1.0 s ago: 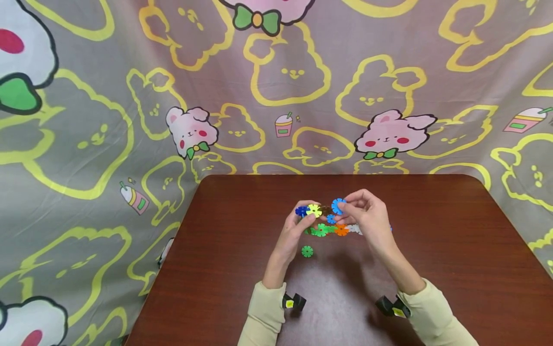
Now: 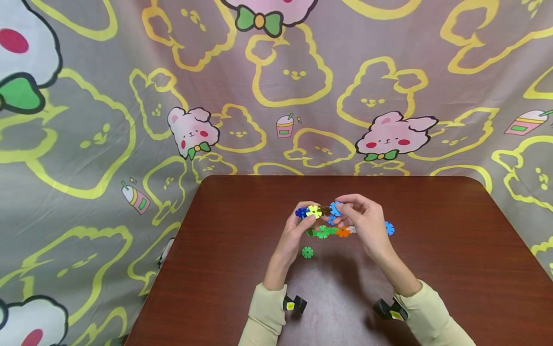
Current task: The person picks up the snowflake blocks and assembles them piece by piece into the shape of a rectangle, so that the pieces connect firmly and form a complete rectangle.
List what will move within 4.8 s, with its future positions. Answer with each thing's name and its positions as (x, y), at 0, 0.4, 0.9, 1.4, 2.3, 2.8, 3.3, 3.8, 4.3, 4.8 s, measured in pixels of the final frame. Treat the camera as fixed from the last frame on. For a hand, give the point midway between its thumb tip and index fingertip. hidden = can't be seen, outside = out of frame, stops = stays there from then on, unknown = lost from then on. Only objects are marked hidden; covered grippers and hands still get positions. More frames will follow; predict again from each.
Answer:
multicolored snowflake block assembly: (323, 231) (323, 230) (323, 234) (322, 237) (320, 238) (321, 239) (321, 233) (311, 228) (298, 222) (294, 221)
blue snowflake block: (335, 209) (335, 208) (334, 209) (334, 210) (335, 211) (334, 212) (333, 211) (318, 205) (301, 199) (296, 198)
left hand: (317, 211) (317, 211) (319, 214) (320, 215) (321, 216) (322, 217) (318, 210) (299, 204) (282, 200) (276, 199)
right hand: (337, 203) (337, 202) (336, 204) (335, 206) (335, 208) (337, 209) (336, 206) (354, 193) (369, 191) (331, 225)

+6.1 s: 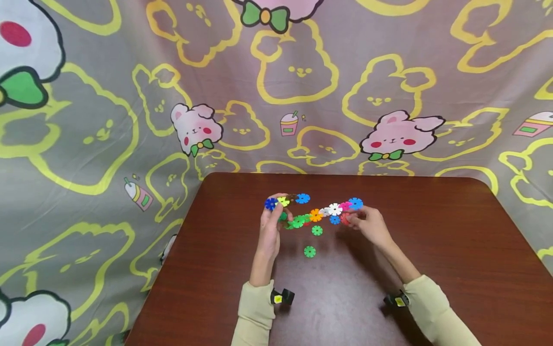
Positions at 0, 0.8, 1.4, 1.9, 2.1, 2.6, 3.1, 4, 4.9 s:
multicolored snowflake block assembly: (300, 220) (306, 220) (319, 226) stops
blue snowflake block: (302, 198) (309, 195) (326, 202) stops
red snowflake block: (346, 218) (377, 195) (355, 199) (351, 199) (349, 199) (348, 200) (353, 196) (351, 198) (345, 202)
left hand: (284, 200) (291, 201) (308, 205) (312, 207) (313, 207) (312, 207) stops
right hand: (348, 216) (379, 192) (356, 196) (352, 197) (351, 198) (349, 199) (353, 191) (353, 194) (347, 198)

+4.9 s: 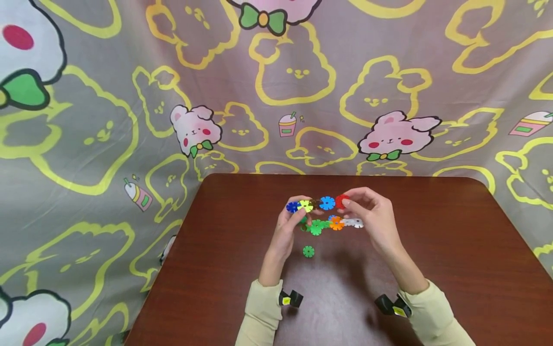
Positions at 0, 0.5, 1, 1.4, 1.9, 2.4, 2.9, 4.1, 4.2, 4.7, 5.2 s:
multicolored snowflake block assembly: (317, 226) (316, 226) (316, 227) (317, 228) (319, 229) (311, 227) (309, 226) (303, 223) (303, 222) (304, 222) (298, 220)
blue snowflake block: (327, 203) (327, 204) (328, 204) (329, 205) (330, 203) (319, 200) (316, 199) (307, 196) (307, 196) (308, 194) (300, 192)
red snowflake block: (341, 201) (340, 201) (341, 202) (340, 201) (340, 200) (330, 196) (327, 195) (318, 191) (319, 191) (318, 189) (310, 187)
blue snowflake block: (332, 218) (332, 218) (332, 218) (332, 218) (332, 218) hidden hidden (333, 222) (334, 222) (348, 205) (359, 197)
left hand: (307, 205) (307, 205) (310, 206) (312, 206) (313, 205) (302, 204) (299, 203) (291, 199) (291, 200) (291, 199) (284, 199)
right hand: (344, 198) (343, 197) (340, 200) (340, 199) (341, 196) (365, 185) (363, 199) (333, 222) (333, 223) (347, 208) (359, 196)

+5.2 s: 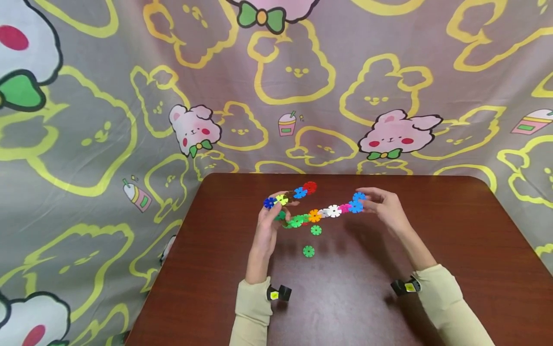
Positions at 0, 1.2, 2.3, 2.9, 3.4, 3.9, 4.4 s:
multicolored snowflake block assembly: (298, 220) (307, 226) stops
blue snowflake block: (300, 192) (314, 199) (323, 206) (322, 205) (317, 203) stops
red snowflake block: (309, 187) (324, 196) (333, 204) (332, 203) (327, 202) stops
blue snowflake block: (359, 197) (361, 192) (345, 202) (341, 202) stops
left hand: (284, 199) (297, 204) (305, 208) (305, 208) (301, 205) stops
right hand: (359, 196) (363, 188) (345, 194) (341, 196) stops

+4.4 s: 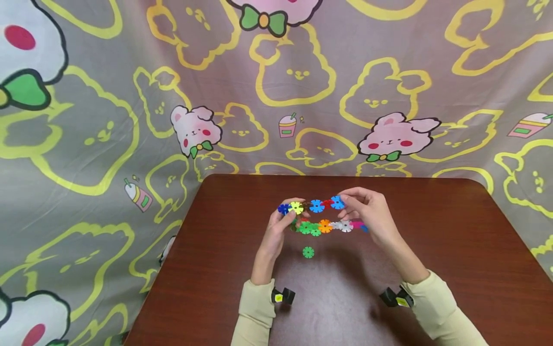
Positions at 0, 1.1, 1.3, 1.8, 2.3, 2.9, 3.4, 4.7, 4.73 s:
blue snowflake block: (317, 206) (302, 200) (302, 200) (300, 200) (299, 200) (300, 200) (301, 204) (310, 209) (310, 209)
red snowflake block: (327, 204) (313, 196) (312, 196) (311, 196) (309, 196) (310, 197) (312, 201) (320, 207) (320, 207)
blue snowflake block: (338, 202) (323, 194) (322, 194) (321, 194) (320, 194) (320, 195) (322, 200) (331, 206) (331, 206)
light green snowflake block: (315, 232) (315, 232) (315, 232) (315, 232) (317, 232) (325, 226) (347, 203) stops
left hand: (300, 207) (285, 203) (284, 202) (283, 203) (282, 204) (283, 204) (284, 207) (292, 211) (292, 211)
right hand: (339, 197) (356, 199) (342, 214) (321, 233) (317, 233) (326, 228) (346, 202) stops

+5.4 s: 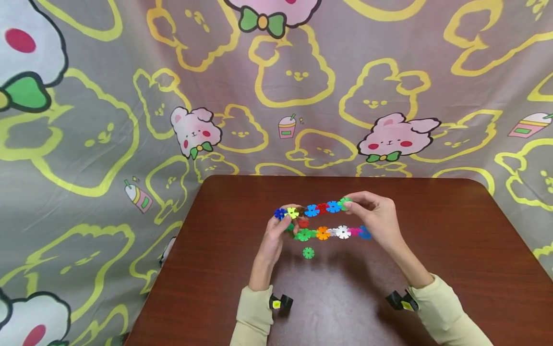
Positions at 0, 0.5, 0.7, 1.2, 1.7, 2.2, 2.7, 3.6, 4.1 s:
multicolored snowflake block assembly: (304, 235) (303, 235) (305, 233) (302, 231) (301, 238) (296, 260) (296, 264) stops
blue snowflake block: (312, 210) (312, 210) (312, 208) (309, 207) (308, 214) (307, 236) (307, 241) stops
red snowflake block: (322, 209) (322, 208) (323, 206) (320, 205) (318, 211) (316, 234) (316, 239) stops
blue snowflake block: (334, 207) (334, 207) (333, 205) (331, 204) (328, 210) (326, 233) (326, 239) stops
light green snowflake block: (345, 204) (344, 204) (344, 202) (343, 204) (340, 209) (336, 231) (335, 237) stops
left hand: (296, 212) (296, 213) (296, 211) (294, 210) (293, 218) (292, 240) (292, 244) stops
right hand: (344, 202) (344, 202) (346, 200) (344, 201) (341, 207) (335, 230) (335, 237) stops

